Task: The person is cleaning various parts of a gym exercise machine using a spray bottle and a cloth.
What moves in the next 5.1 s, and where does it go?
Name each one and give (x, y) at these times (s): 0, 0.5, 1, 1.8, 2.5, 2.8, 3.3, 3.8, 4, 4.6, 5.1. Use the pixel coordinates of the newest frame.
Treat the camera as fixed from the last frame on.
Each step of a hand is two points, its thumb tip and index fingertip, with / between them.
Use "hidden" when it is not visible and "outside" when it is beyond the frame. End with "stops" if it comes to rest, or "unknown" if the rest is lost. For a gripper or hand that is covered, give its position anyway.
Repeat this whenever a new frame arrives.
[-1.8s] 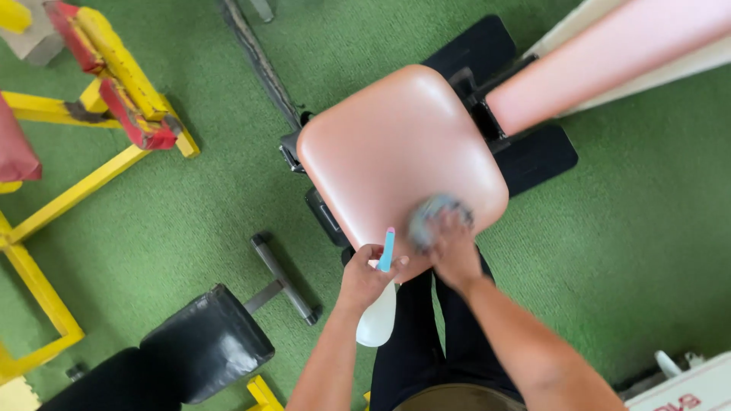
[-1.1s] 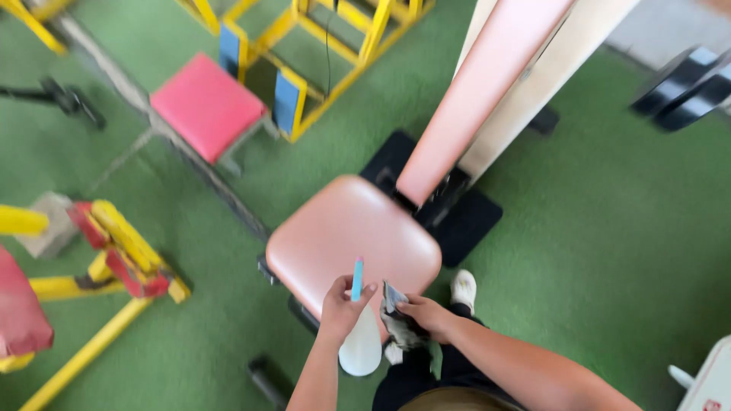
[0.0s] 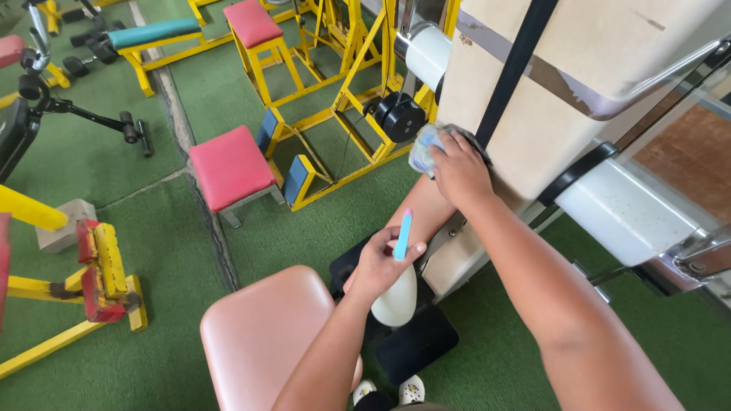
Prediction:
white spray bottle with blue nozzle: (396, 288) (438, 266) (434, 265) (417, 266) (405, 286) (398, 288) (394, 297) (401, 301) (408, 304) (409, 316) (438, 323)
blue-grey cleaning cloth: (440, 151) (509, 252) (498, 219) (463, 187) (442, 179) (425, 213) (439, 187) (467, 177) (456, 204) (445, 196) (484, 183)
left hand: (423, 248)/(404, 231) (475, 226)/(460, 224) (463, 220)/(452, 223) (439, 221)/(428, 218) (426, 240)/(412, 237) (420, 242)/(410, 240) (414, 247)/(407, 250) (429, 259)/(416, 257) (438, 259)/(425, 257) (430, 266)/(418, 268) (449, 269)/(434, 276)
right hand: (437, 175)/(435, 151) (513, 278)/(519, 253) (492, 247)/(492, 220) (455, 206)/(445, 188) (438, 201)/(428, 180) (411, 239)/(408, 216) (420, 206)/(420, 188) (460, 198)/(456, 181) (445, 227)/(441, 208) (427, 208)/(430, 194) (482, 201)/(467, 194)

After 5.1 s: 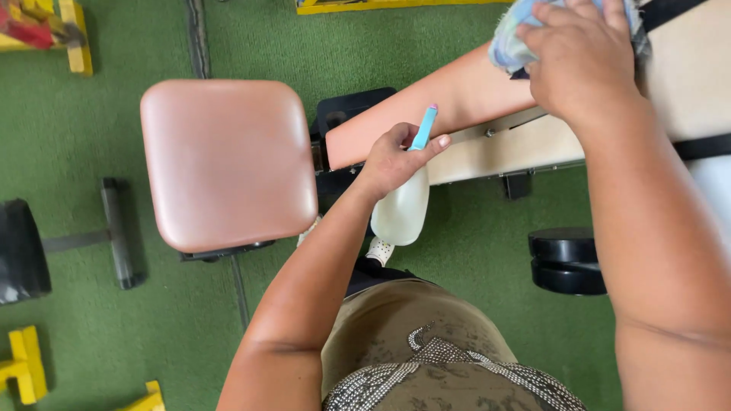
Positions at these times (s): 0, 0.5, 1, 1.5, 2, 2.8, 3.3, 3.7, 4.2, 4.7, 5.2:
white spray bottle with blue nozzle: (403, 199) (383, 226) (401, 205) (333, 205) (325, 208) (287, 199) (274, 205) (275, 195) (280, 195) (284, 178) (253, 184)
blue-grey cleaning cloth: (560, 32) (422, 121) (542, 55) (378, 141) (413, 111) (308, 126) (312, 124) (315, 121) (327, 117) (411, 63) (307, 135)
left hand: (447, 143)/(421, 142) (409, 171)/(390, 171) (442, 158)/(422, 165) (361, 158)/(349, 160) (350, 163)/(345, 168) (296, 154)/(295, 162) (282, 162)/(278, 170) (284, 151)/(281, 160) (297, 149)/(291, 158) (310, 134)/(303, 139) (284, 140)/(277, 143)
right hand: (538, 62)/(523, 42) (409, 154)/(405, 145) (513, 90)/(510, 65) (364, 163)/(359, 147) (409, 141)/(387, 125) (298, 147)/(298, 137) (299, 147)/(302, 141) (315, 154)/(305, 136) (325, 124)/(329, 118) (397, 83)/(395, 66) (286, 162)/(293, 148)

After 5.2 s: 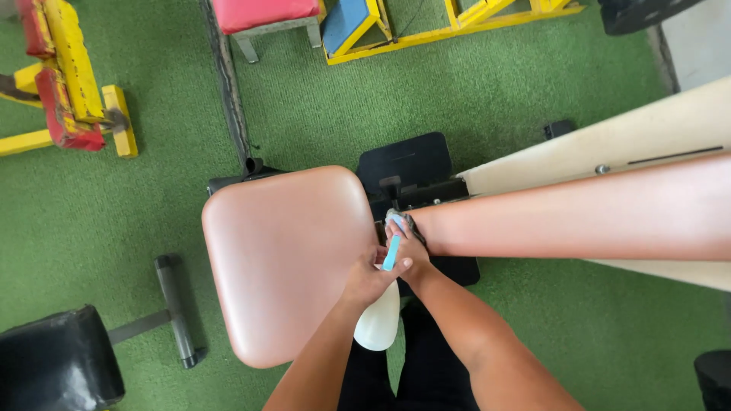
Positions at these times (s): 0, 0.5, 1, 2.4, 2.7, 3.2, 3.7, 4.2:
white spray bottle with blue nozzle: (379, 309) (398, 292) (472, 263) (603, 240) (566, 239) (516, 211) (526, 217) (563, 239)
blue-grey cleaning cloth: (401, 225) (546, 187) (548, 186) outside (640, 111) outside (629, 155) (601, 192)
left hand: (409, 262)/(391, 255) (442, 255)/(422, 240) (535, 228)/(514, 207) (697, 181)/(639, 166) (654, 178)/(603, 165) (606, 168)/(564, 156) (623, 192)/(581, 169) (652, 214)/(613, 196)
right hand: (384, 257)/(386, 238) (527, 211)/(519, 186) (512, 214)/(517, 186) outside (588, 146)/(599, 120) (715, 128)/outside (602, 181)/(604, 145) (568, 230)/(571, 199)

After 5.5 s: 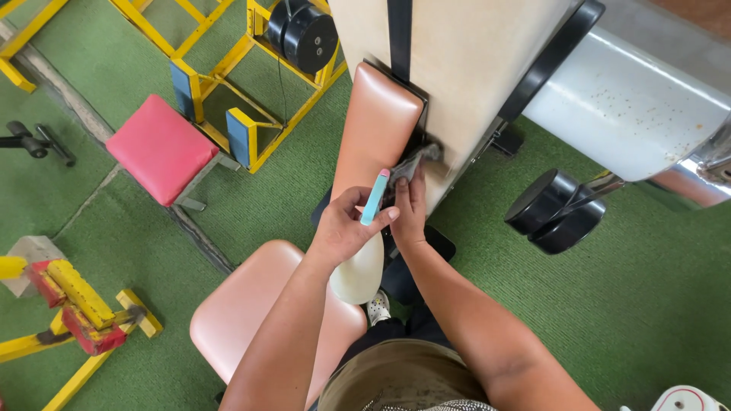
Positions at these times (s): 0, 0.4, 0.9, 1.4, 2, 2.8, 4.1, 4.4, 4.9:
white spray bottle with blue nozzle: (359, 260) (360, 258) (379, 249) (375, 251) (363, 258) (326, 305) (320, 313) (320, 307) (308, 326)
blue-grey cleaning cloth: (413, 164) (415, 137) (421, 166) (420, 135) (422, 141) (409, 197) (386, 227) (381, 234) (360, 245)
left hand: (395, 214)/(378, 199) (396, 212)/(379, 198) (414, 197)/(393, 192) (406, 207)/(384, 190) (397, 223)/(384, 202) (354, 281)/(347, 263) (348, 297)/(344, 278) (347, 294)/(341, 273) (336, 304)/(327, 284)
right hand: (401, 179)/(417, 154) (408, 148)/(414, 123) (420, 175)/(418, 166) (416, 149)/(427, 127) (420, 153)/(429, 136) (395, 212)/(402, 201) (380, 238)/(385, 227) (373, 240)/(376, 232) (357, 251)/(357, 245)

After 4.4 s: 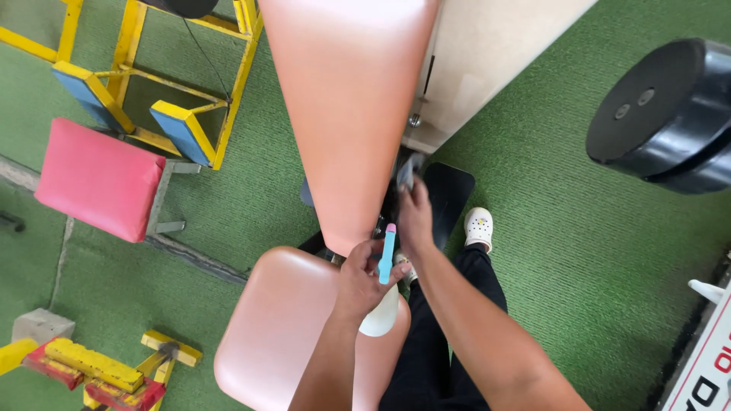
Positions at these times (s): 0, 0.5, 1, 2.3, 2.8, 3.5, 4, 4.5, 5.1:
white spray bottle with blue nozzle: (380, 300) (379, 332) (402, 270) (324, 293) (302, 265) (298, 305) (308, 323) (313, 333) (326, 346)
blue-grey cleaning cloth: (408, 175) (396, 199) outside (311, 84) (285, 37) (319, 182) (304, 224) (310, 238) (302, 252)
left hand: (410, 269)/(386, 245) (404, 290)/(377, 267) (421, 197)/(380, 166) (270, 214)/(287, 209) (279, 190)/(299, 191) (276, 244)/(292, 251) (282, 265)/(292, 275) (285, 282)/(294, 291) (295, 297)/(304, 301)
right hand: (401, 186)/(400, 174) (396, 209)/(391, 201) outside (307, 166)/(319, 146) (288, 111)/(316, 70) (320, 202)/(333, 196) (303, 253)/(313, 242) (327, 265)/(325, 259) (322, 283)/(318, 273)

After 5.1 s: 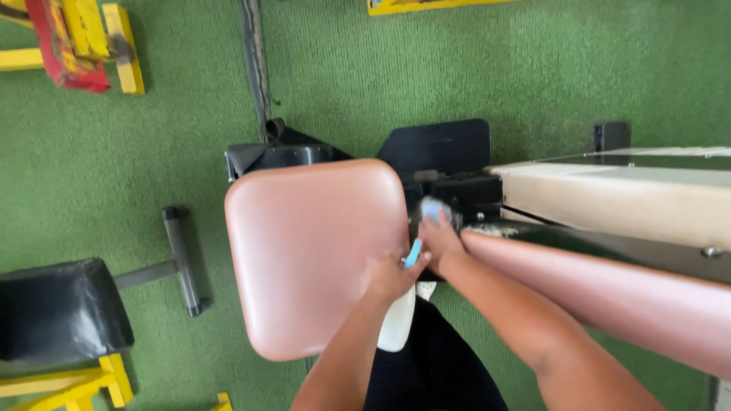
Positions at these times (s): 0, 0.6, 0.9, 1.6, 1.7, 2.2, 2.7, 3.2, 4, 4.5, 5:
white spray bottle with blue nozzle: (399, 309) (406, 358) (450, 368) (444, 356) (430, 356) (390, 324) (380, 323) (390, 323) (402, 324) (393, 326) (395, 330)
blue-grey cleaning cloth: (436, 216) (454, 257) (484, 248) (498, 264) (459, 253) (491, 249) (415, 221) (438, 252) (473, 221) (438, 238) (465, 232)
left hand: (429, 258)/(408, 254) (424, 300)/(403, 301) (473, 310)/(444, 300) (472, 302)/(443, 290) (456, 300)/(430, 288) (422, 272)/(401, 267) (412, 268)/(391, 262) (420, 266)/(406, 270) (449, 272)/(426, 269) (442, 272)/(416, 266) (442, 277)/(418, 276)
right hand: (425, 255)/(422, 240) (456, 287)/(451, 270) (474, 282)/(470, 257) (486, 298)/(475, 269) (450, 297)/(439, 264) (480, 286)/(472, 264) (406, 253)/(405, 241) (434, 288)/(431, 273) (454, 249)/(456, 229) (428, 270)/(426, 242) (450, 260)/(450, 240)

